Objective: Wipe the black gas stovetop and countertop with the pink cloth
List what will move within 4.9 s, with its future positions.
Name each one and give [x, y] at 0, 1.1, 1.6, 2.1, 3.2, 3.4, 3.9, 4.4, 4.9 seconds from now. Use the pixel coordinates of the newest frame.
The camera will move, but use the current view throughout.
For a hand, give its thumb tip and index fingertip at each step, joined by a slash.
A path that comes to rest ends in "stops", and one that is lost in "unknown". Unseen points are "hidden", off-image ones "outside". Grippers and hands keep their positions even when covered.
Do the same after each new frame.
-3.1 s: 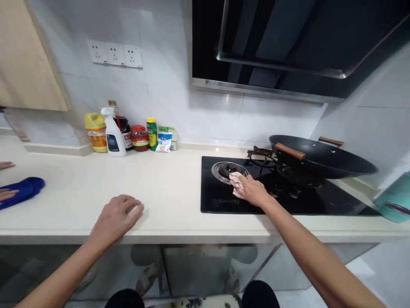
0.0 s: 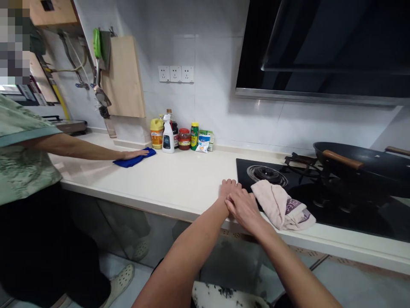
pink cloth: [282, 207] [282, 204] [204, 182] hidden [272, 225] [228, 218] [172, 201] [252, 218] [264, 220]
left hand: [240, 193]/[242, 189] [297, 207]/[286, 190] [210, 183]/[200, 174] unknown
right hand: [227, 198]/[230, 202] [306, 207]/[301, 207] [305, 212]/[302, 211] [306, 211]/[302, 212] [310, 209]/[306, 211] [307, 210]/[305, 212] [306, 210]/[304, 212] [291, 223]/[284, 217] [257, 244]/[260, 212]

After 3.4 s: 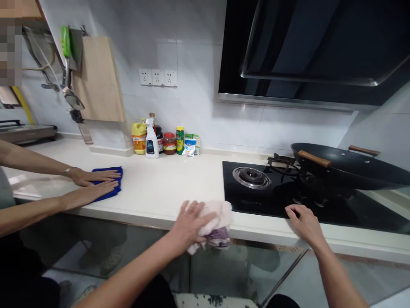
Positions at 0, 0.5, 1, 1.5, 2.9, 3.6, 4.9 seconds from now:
pink cloth: [213, 224] [154, 212] [238, 221] [249, 223] [347, 233] [375, 229] [272, 191]
left hand: [206, 241]/[215, 215] [143, 224]/[153, 204] [229, 239]/[237, 217] [233, 225]/[239, 208] [199, 198]/[196, 195] [199, 199]/[195, 195] [216, 203]/[219, 200]
right hand: [288, 209]/[286, 211] [287, 209]/[286, 211] [272, 224]/[266, 218] [243, 248]/[245, 215] [355, 251]/[336, 224] [369, 220]/[375, 217] [270, 183]/[273, 183]

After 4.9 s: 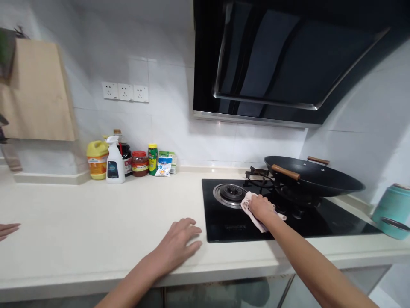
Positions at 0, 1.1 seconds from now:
left hand: [196, 240]/[199, 233] [185, 214]/[185, 217]

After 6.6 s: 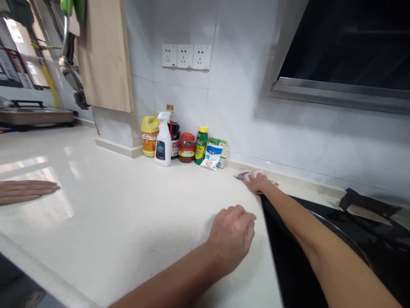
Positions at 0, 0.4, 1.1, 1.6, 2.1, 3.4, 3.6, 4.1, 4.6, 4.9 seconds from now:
pink cloth: [250, 178] [229, 180] outside outside outside [202, 191] [220, 222] outside outside outside
left hand: [248, 223]/[253, 224] [209, 180]/[212, 174] [245, 213]/[248, 212] outside outside/[213, 301] [216, 189]/[213, 179] [235, 222]/[233, 206] outside outside/[182, 300] outside
right hand: [239, 177]/[243, 173] [222, 185]/[223, 178] outside/[213, 305] outside outside unknown

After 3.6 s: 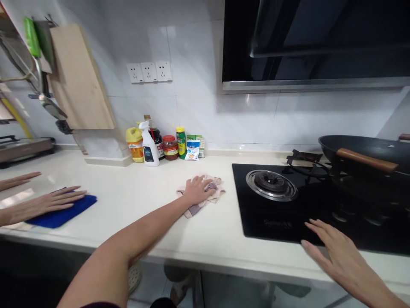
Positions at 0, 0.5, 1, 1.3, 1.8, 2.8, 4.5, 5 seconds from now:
pink cloth: [204, 193] [208, 247] [174, 248] [263, 271] [337, 267] [282, 255] hidden [285, 251]
left hand: [213, 190]/[211, 181] [214, 256]/[213, 232] [183, 248]/[182, 232] [276, 291]/[277, 261] unknown
right hand: [304, 244]/[305, 226] [306, 242]/[303, 224] [305, 239]/[301, 223] [315, 237]/[304, 223] [374, 278]/[356, 256] outside unknown

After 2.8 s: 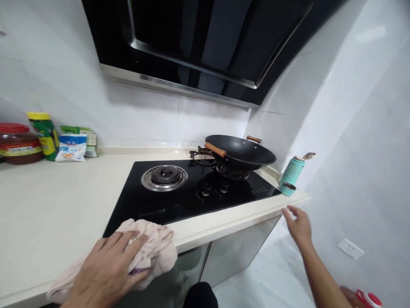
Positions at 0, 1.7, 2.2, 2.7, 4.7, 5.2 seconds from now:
pink cloth: [138, 252] hidden [142, 246] [142, 248] [146, 245] [145, 244]
teal thermos bottle: [292, 173] [292, 173] [299, 177] [306, 181] hidden [292, 173]

